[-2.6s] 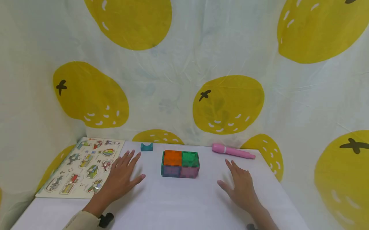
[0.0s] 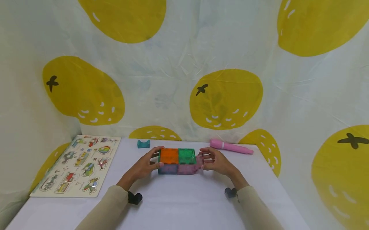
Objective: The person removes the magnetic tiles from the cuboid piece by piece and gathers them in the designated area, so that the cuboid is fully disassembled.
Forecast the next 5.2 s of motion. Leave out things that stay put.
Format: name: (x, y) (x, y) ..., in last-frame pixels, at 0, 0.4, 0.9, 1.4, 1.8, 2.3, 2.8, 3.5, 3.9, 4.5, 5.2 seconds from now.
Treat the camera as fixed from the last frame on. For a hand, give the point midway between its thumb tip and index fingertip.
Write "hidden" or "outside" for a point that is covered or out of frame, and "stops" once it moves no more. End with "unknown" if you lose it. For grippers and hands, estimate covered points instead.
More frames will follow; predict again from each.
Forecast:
pink square magnetic tile: (199, 162) (202, 165) (208, 159) stops
green square magnetic tile: (187, 156) (187, 156) (187, 156) (187, 156) (187, 156) (187, 156) (187, 156) (186, 154) (186, 153) (203, 148) (226, 154)
right hand: (205, 160) (207, 166) (214, 160) (216, 158) (217, 156) (202, 156) (197, 155) (197, 153) (198, 151) (216, 148) (239, 153)

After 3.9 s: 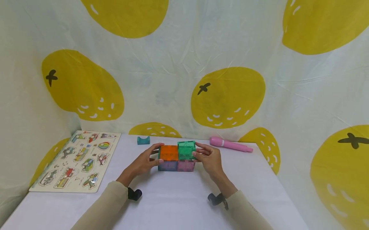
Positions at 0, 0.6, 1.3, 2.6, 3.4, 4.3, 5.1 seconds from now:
green square magnetic tile: (186, 150) (204, 146) (226, 152) (229, 159) stops
pink square magnetic tile: (186, 166) (186, 166) (186, 166) (186, 166) (186, 166) (192, 163) (227, 156)
right hand: (198, 149) (216, 146) (239, 151) (232, 151) (196, 163) (205, 162) (241, 159)

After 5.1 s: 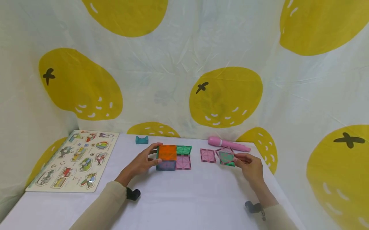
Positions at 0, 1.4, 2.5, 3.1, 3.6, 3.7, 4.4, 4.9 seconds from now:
pink square magnetic tile: (225, 155) (247, 162) stops
green square magnetic tile: (184, 150) (184, 150) (184, 150) (183, 150) (190, 145) (192, 144) (207, 158) (210, 171)
right hand: (238, 158) (263, 166) (195, 149) (186, 147) (197, 142) (200, 141) (218, 157) (223, 170)

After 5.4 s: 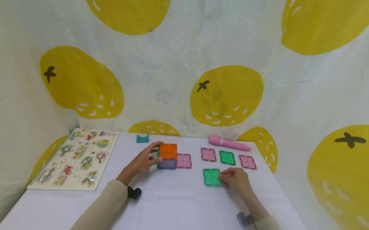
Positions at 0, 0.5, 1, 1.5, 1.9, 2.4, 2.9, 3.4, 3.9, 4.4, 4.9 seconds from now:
pink square magnetic tile: (184, 161) (184, 161) (184, 161) (184, 161) (184, 160) (190, 159) (206, 161) (222, 168) (234, 177) stops
right hand: (225, 177) (212, 168) (195, 162) (186, 160) (186, 160) (193, 159) (209, 162) (225, 169) (237, 178) (233, 174) (205, 163)

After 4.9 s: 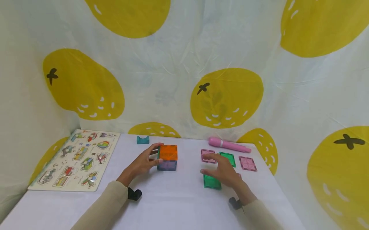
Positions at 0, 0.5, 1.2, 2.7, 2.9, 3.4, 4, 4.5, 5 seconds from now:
orange square magnetic tile: (168, 152) (168, 152) (168, 152) (169, 146) (171, 145) (188, 146) (212, 153) (232, 162) (248, 171)
right hand: (205, 165) (185, 154) (178, 151) (179, 145) (181, 144) (198, 146) (224, 153) (244, 162) (261, 172)

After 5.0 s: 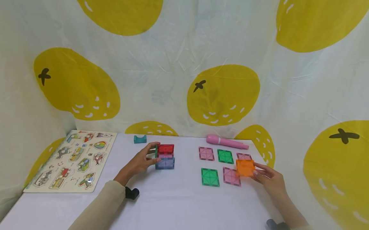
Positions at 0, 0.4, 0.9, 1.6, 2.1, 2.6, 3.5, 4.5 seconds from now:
orange square magnetic tile: (246, 168) (251, 174) (257, 179) stops
right hand: (258, 169) (265, 175) (272, 179) (255, 166) (220, 156) (193, 149) (174, 145) (176, 143)

